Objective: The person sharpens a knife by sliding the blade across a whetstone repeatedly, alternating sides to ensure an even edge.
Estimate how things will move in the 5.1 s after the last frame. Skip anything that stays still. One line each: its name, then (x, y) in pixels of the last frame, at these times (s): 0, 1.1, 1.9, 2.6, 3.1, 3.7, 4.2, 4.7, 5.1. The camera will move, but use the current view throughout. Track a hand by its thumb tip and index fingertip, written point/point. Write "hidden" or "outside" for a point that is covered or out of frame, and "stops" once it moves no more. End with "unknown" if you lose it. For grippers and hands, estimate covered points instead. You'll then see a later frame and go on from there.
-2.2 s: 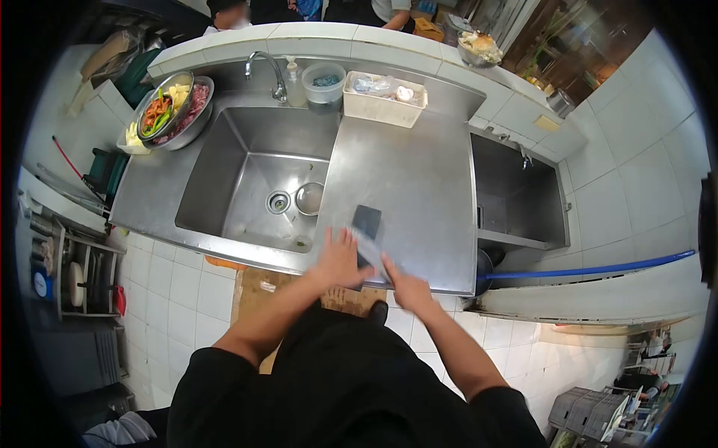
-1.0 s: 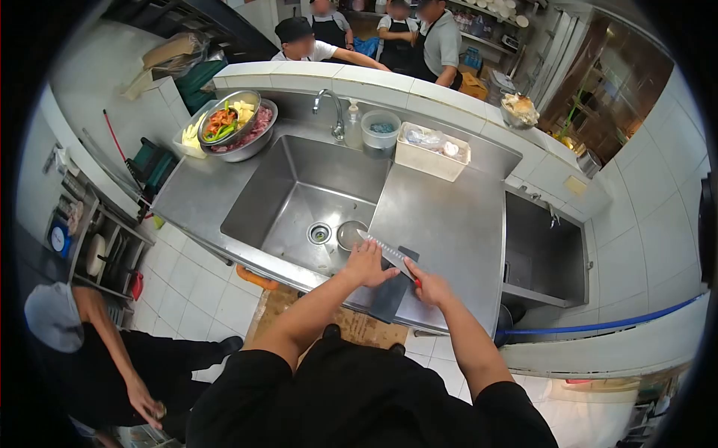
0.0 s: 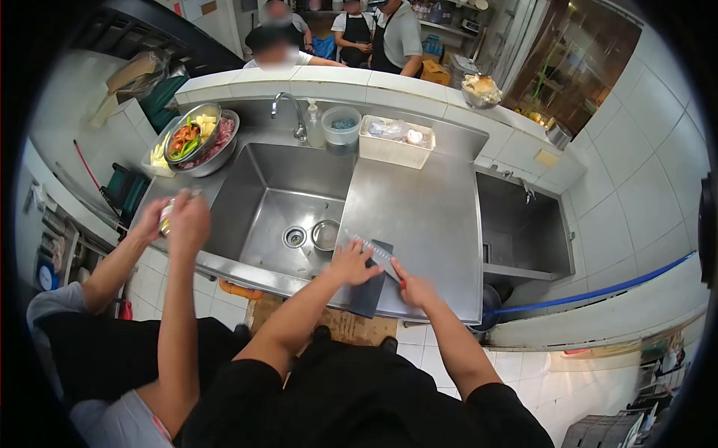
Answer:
red-handled kitchen knife: (381, 260) (392, 267) (387, 296) (394, 302) (394, 306) (399, 292) (400, 295) (399, 294) (404, 316)
left hand: (383, 272)/(369, 248) (391, 280)/(377, 252) (384, 318)/(376, 283) (391, 325)/(384, 293) (389, 332)/(383, 296) (400, 309)/(389, 276) (402, 315)/(390, 281) (398, 310)/(388, 278) (398, 341)/(393, 304)
right hand: (404, 291)/(394, 261) (409, 298)/(402, 268) (410, 337)/(404, 299) (419, 343)/(411, 307) (416, 345)/(409, 311) (422, 323)/(415, 291) (421, 330)/(416, 297) (418, 333)/(414, 296) (423, 359)/(418, 320)

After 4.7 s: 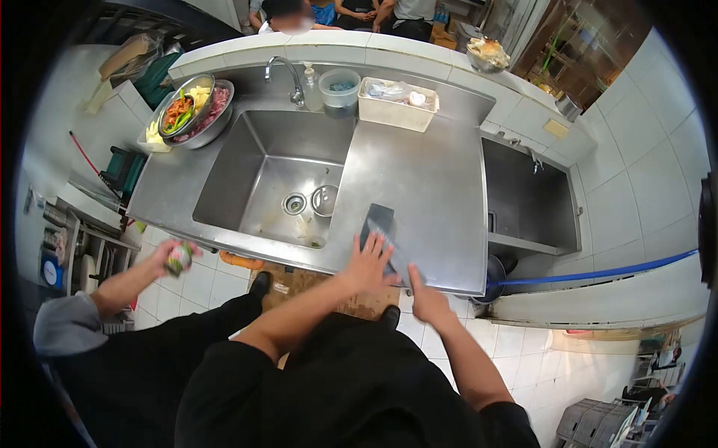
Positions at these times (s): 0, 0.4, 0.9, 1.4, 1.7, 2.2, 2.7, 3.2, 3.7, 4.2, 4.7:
red-handled kitchen knife: (399, 261) (404, 285) (403, 281) (403, 273) (399, 265) (378, 262) (376, 253) (387, 253) (393, 247) (378, 233) (380, 230)
left hand: (397, 278)/(388, 244) (398, 312)/(392, 272) unknown
right hand: (419, 304)/(415, 264) (423, 331)/(419, 290) (420, 323)/(419, 283) (423, 319)/(421, 277) (420, 314)/(416, 273) (403, 297)/(392, 259) (395, 288)/(389, 252) (404, 290)/(401, 253) (410, 285)/(406, 247) (397, 268)/(389, 233) (400, 267)/(393, 231)

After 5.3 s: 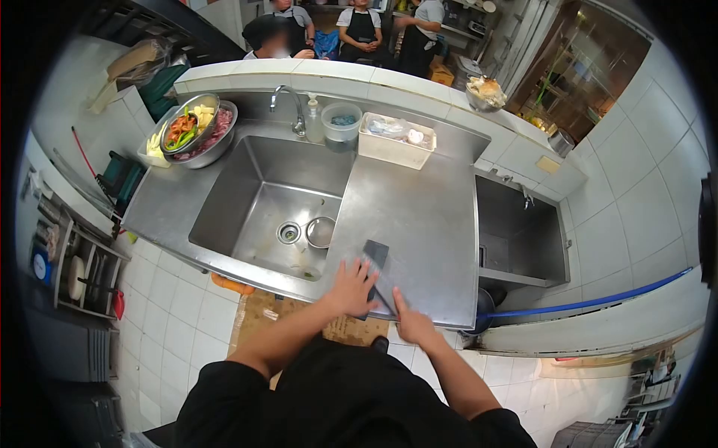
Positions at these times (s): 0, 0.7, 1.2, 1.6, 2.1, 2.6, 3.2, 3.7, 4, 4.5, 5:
red-handled kitchen knife: (385, 289) (380, 311) (371, 303) (374, 267) (381, 264) (389, 284) (400, 283) (403, 287) (400, 307) (380, 292) (370, 296)
left hand: (378, 305)/(374, 272) (373, 334)/(368, 299) (365, 320)/(359, 285) (372, 284)/(361, 254) (380, 276)/(369, 247) (386, 297)/(379, 265) (397, 299)/(392, 267) unknown
right hand: (402, 326)/(398, 288) (400, 350)/(394, 313) (389, 333)/(384, 298) (391, 303)/(385, 269) (395, 297)/(392, 265) (399, 315)/(400, 284) (414, 326)/(414, 290) (417, 331)/(417, 294) (416, 348)/(415, 310) (398, 326)/(391, 288) (394, 324)/(382, 294)

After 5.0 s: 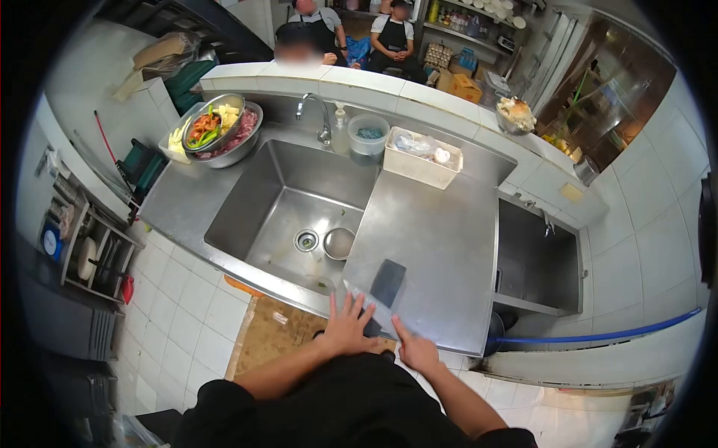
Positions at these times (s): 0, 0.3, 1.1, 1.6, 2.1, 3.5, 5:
red-handled kitchen knife: (383, 317) (386, 285) (405, 320) (401, 326) (384, 329) (413, 334) (388, 272)
left hand: (379, 340)/(371, 304) (383, 303)/(373, 271) (401, 348)/(399, 307) (386, 352)/(390, 314) (379, 355)/(375, 314) unknown
right hand: (403, 346)/(395, 316) (404, 316)/(397, 285) (421, 355)/(420, 322) (414, 357)/(412, 328) (406, 362)/(401, 329) (422, 376)/(428, 339) (404, 303)/(398, 272)

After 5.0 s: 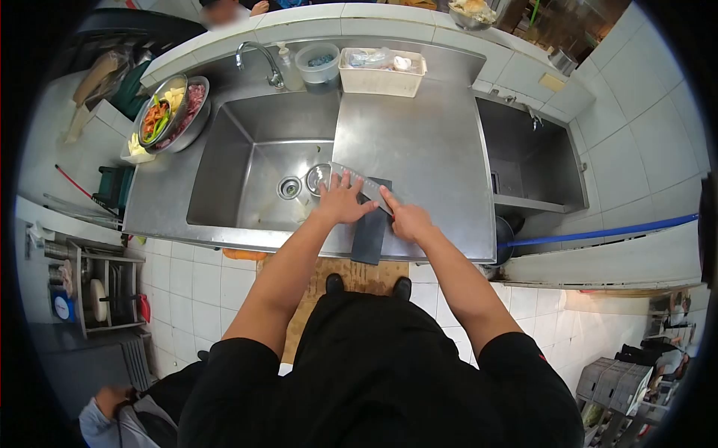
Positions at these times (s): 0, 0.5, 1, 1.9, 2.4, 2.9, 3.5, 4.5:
red-handled kitchen knife: (372, 190) (389, 201) (408, 223) (378, 244) (376, 242) (393, 236) (408, 260) (381, 252)
left hand: (377, 210)/(357, 179) (394, 223)/(376, 187) (411, 248)/(398, 207) (383, 278)/(364, 233) (383, 282)/(361, 233) (394, 270)/(381, 223) (405, 292)/(398, 245) (386, 282)/(366, 241)
right hand: (398, 219)/(382, 188) (410, 235)/(401, 200) (430, 264)/(424, 224) (407, 281)/(394, 244) (405, 275)/(392, 241) (418, 271)/(407, 235) (433, 298)/(425, 255) (412, 285)/(394, 248)

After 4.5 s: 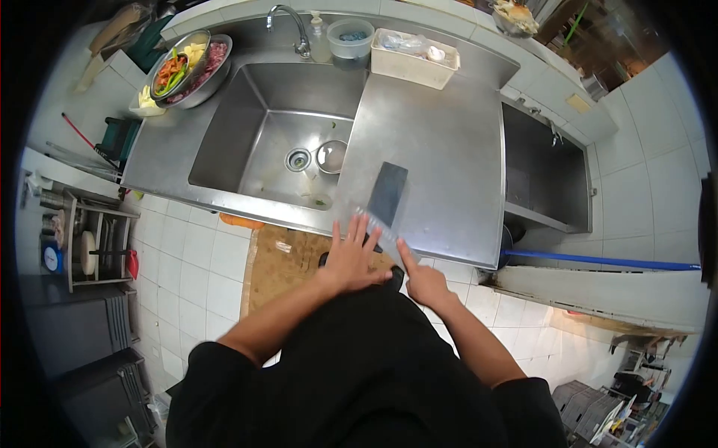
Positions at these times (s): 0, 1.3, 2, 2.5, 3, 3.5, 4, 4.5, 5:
red-handled kitchen knife: (388, 241) (427, 222) (402, 216) (392, 190) (387, 178) (402, 185) (423, 205) (415, 195) (393, 176)
left hand: (389, 273)/(375, 227) (420, 257)/(421, 211) (399, 241)/(393, 197) (395, 214)/(381, 172) (392, 204)/(376, 164) (407, 210)/(394, 168) (422, 236)/(418, 191) (417, 220)/(409, 178) (399, 195)/(384, 159)
right hand: (413, 279)/(402, 239) (446, 266)/(443, 227) (418, 256)/(416, 216) (410, 226)/(402, 188) (404, 218)/(397, 179) (417, 224)/(414, 187) (435, 251)/(437, 211) (425, 239)/(428, 201) (409, 214)/(405, 175)

